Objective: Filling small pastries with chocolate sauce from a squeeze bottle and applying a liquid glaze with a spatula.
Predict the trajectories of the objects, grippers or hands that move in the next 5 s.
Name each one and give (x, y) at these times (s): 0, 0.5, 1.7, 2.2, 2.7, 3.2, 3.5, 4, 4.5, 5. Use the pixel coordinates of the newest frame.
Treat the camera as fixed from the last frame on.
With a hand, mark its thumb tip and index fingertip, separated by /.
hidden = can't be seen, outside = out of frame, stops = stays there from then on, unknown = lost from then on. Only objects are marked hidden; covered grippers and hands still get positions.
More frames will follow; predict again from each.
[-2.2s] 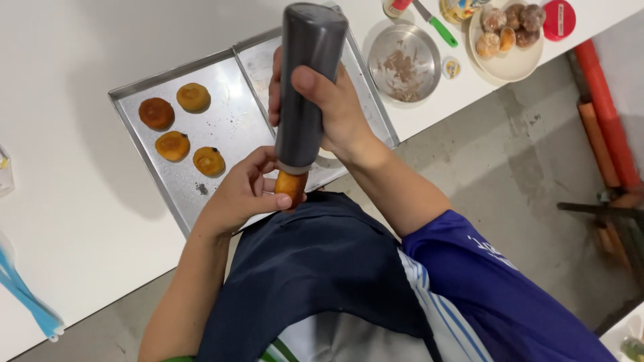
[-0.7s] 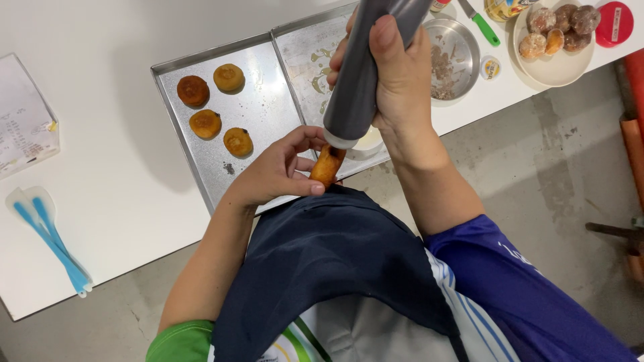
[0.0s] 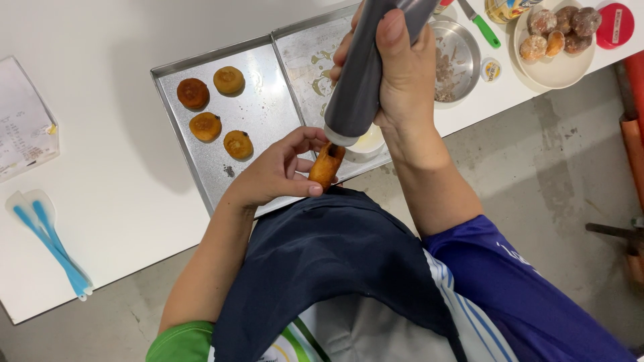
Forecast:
chocolate sauce squeeze bottle: (367, 62) (368, 60) (376, 44) (312, 95) (292, 143) (295, 138) stops
small golden pastry: (326, 166) (326, 165) (315, 154) (169, 144) (183, 155) (186, 138) (203, 116) (210, 163) (226, 165) (222, 162)
left hand: (320, 190)/(332, 135) (319, 188)/(332, 135) (310, 185)/(311, 124) (197, 162)/(143, 127) (207, 170)/(154, 143) (205, 151)/(160, 125) (224, 130)/(175, 100) (224, 175)/(193, 154) (229, 179)/(210, 154) (235, 178)/(208, 156)
right hand: (396, 34)/(359, 25) (402, 26)/(362, 29) outside (302, 78)/(304, 83) (275, 147)/(292, 113) (281, 151)/(283, 122) (313, 155)/(308, 141) (395, 152)/(391, 146) (386, 155)/(382, 151) (396, 161)/(393, 156)

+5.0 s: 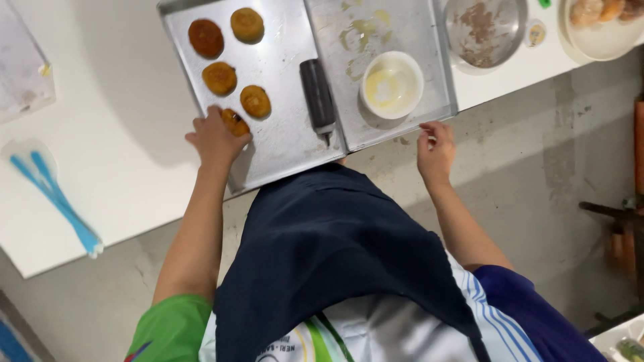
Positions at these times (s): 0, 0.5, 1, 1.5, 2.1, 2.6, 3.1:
left hand: (250, 140)/(221, 115) (244, 151)/(216, 121) (263, 146)/(227, 119) (340, 144)/(305, 124) (320, 171)/(282, 162) (311, 150)/(271, 133) (300, 144)/(260, 126)
right hand: (424, 132)/(421, 127) (435, 142)/(433, 135) (494, 97)/(493, 89) (522, 62)/(519, 57) (521, 51)/(518, 46) (518, 66)/(514, 59) (513, 75)/(510, 69)

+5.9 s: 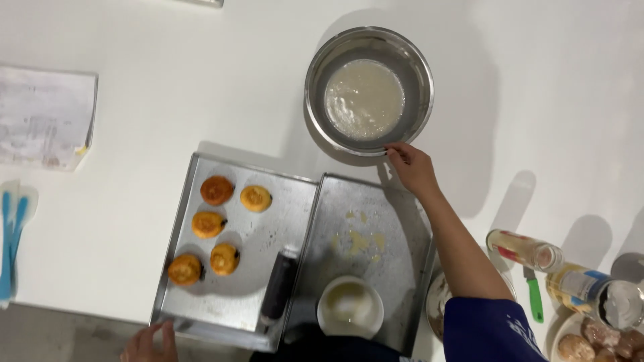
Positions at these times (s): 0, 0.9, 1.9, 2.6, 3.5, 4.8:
large steel bowl of glaze: (369, 93) (325, 100) (230, 187) (66, 243) (75, 231) (8, 246)
blue silicone spatula: (5, 241) (5, 241) (5, 241) (5, 241) (5, 241) outside
left hand: (168, 326)/(158, 331) outside (86, 281)/(95, 273) (38, 285)/(74, 270) (62, 276)/(89, 267) outside
right hand: (390, 150)/(387, 146) (368, 142)/(365, 137) (272, 239)/(269, 237) (165, 252)/(169, 237) (245, 212)/(246, 196) outside

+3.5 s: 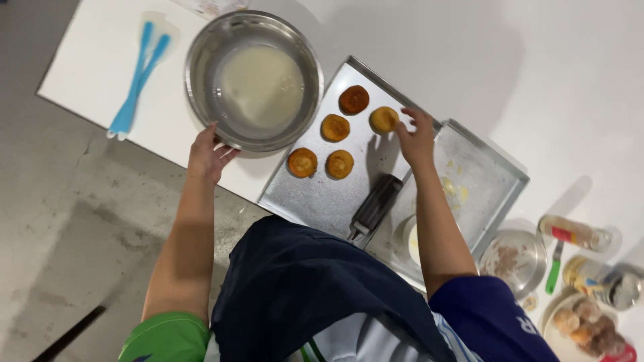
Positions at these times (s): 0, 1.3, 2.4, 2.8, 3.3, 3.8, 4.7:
large steel bowl of glaze: (255, 81) (226, 68) (246, 54) (306, 55) (294, 47) (280, 51) (278, 50)
blue silicone spatula: (136, 74) (140, 60) (274, 89) (366, 131) (390, 155) (392, 151) (368, 154)
left hand: (213, 123)/(222, 125) (148, 61)/(138, 58) (195, 84)/(205, 69) (250, 78)/(261, 64) (243, 73)/(251, 58) (231, 80)/(241, 64) (227, 78)/(238, 64)
right hand: (398, 123)/(403, 110) (181, 126)/(186, 109) (289, 120)/(291, 111) (370, 167)/(374, 155) (391, 185)/(397, 177) (394, 180)/(400, 172) (368, 179)/(373, 173)

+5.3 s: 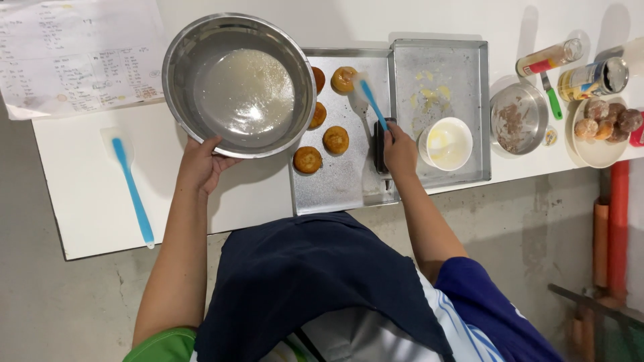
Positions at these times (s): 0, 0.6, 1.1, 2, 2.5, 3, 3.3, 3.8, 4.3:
large steel bowl of glaze: (240, 85) (256, 85) (259, 87) (219, 94) (215, 102) (216, 105) (215, 105) (217, 104) (230, 99)
blue silicone spatula: (375, 108) (326, 97) (315, 110) (345, 103) (354, 108) (346, 106) (348, 114) (345, 116) (352, 96)
left hand: (218, 136)/(215, 119) (234, 133)/(231, 117) (238, 135)/(226, 116) (206, 147)/(189, 127) (202, 154)/(191, 134) (202, 157)/(193, 137) (202, 156)/(192, 136) (203, 155)/(192, 135) (214, 150)/(204, 130)
right hand: (386, 132)/(387, 124) (349, 116)/(349, 108) (338, 126)/(337, 119) (363, 121)/(364, 114) (373, 127)/(374, 121) (361, 124)/(362, 121) (364, 137)/(365, 133) (366, 134)/(366, 127) (374, 122)/(374, 116)

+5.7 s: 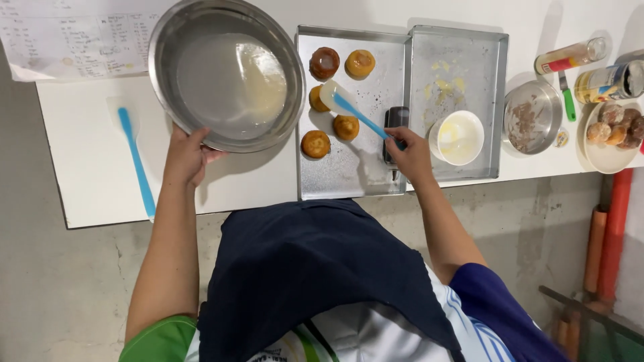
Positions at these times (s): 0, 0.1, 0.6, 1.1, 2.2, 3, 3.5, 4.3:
large steel bowl of glaze: (226, 74) (222, 74) (228, 79) (230, 82) (233, 78) (267, 117) (288, 130) (254, 142)
blue silicone spatula: (363, 119) (363, 122) (368, 129) (357, 126) (365, 141) (331, 162) (334, 158) (380, 158)
left hand: (206, 128)/(199, 108) (203, 127)/(193, 107) (208, 132)/(204, 114) (209, 133)/(200, 113) (209, 131)/(203, 108) (229, 156)/(219, 124) (249, 166)/(240, 136) (229, 196)/(218, 170)
right hand: (387, 140)/(386, 131) (383, 142)/(382, 132) (389, 149)/(388, 141) (376, 143)/(376, 137) (379, 163)/(383, 158) (350, 179)/(352, 171) (355, 181)/(353, 173) (392, 179)/(395, 171)

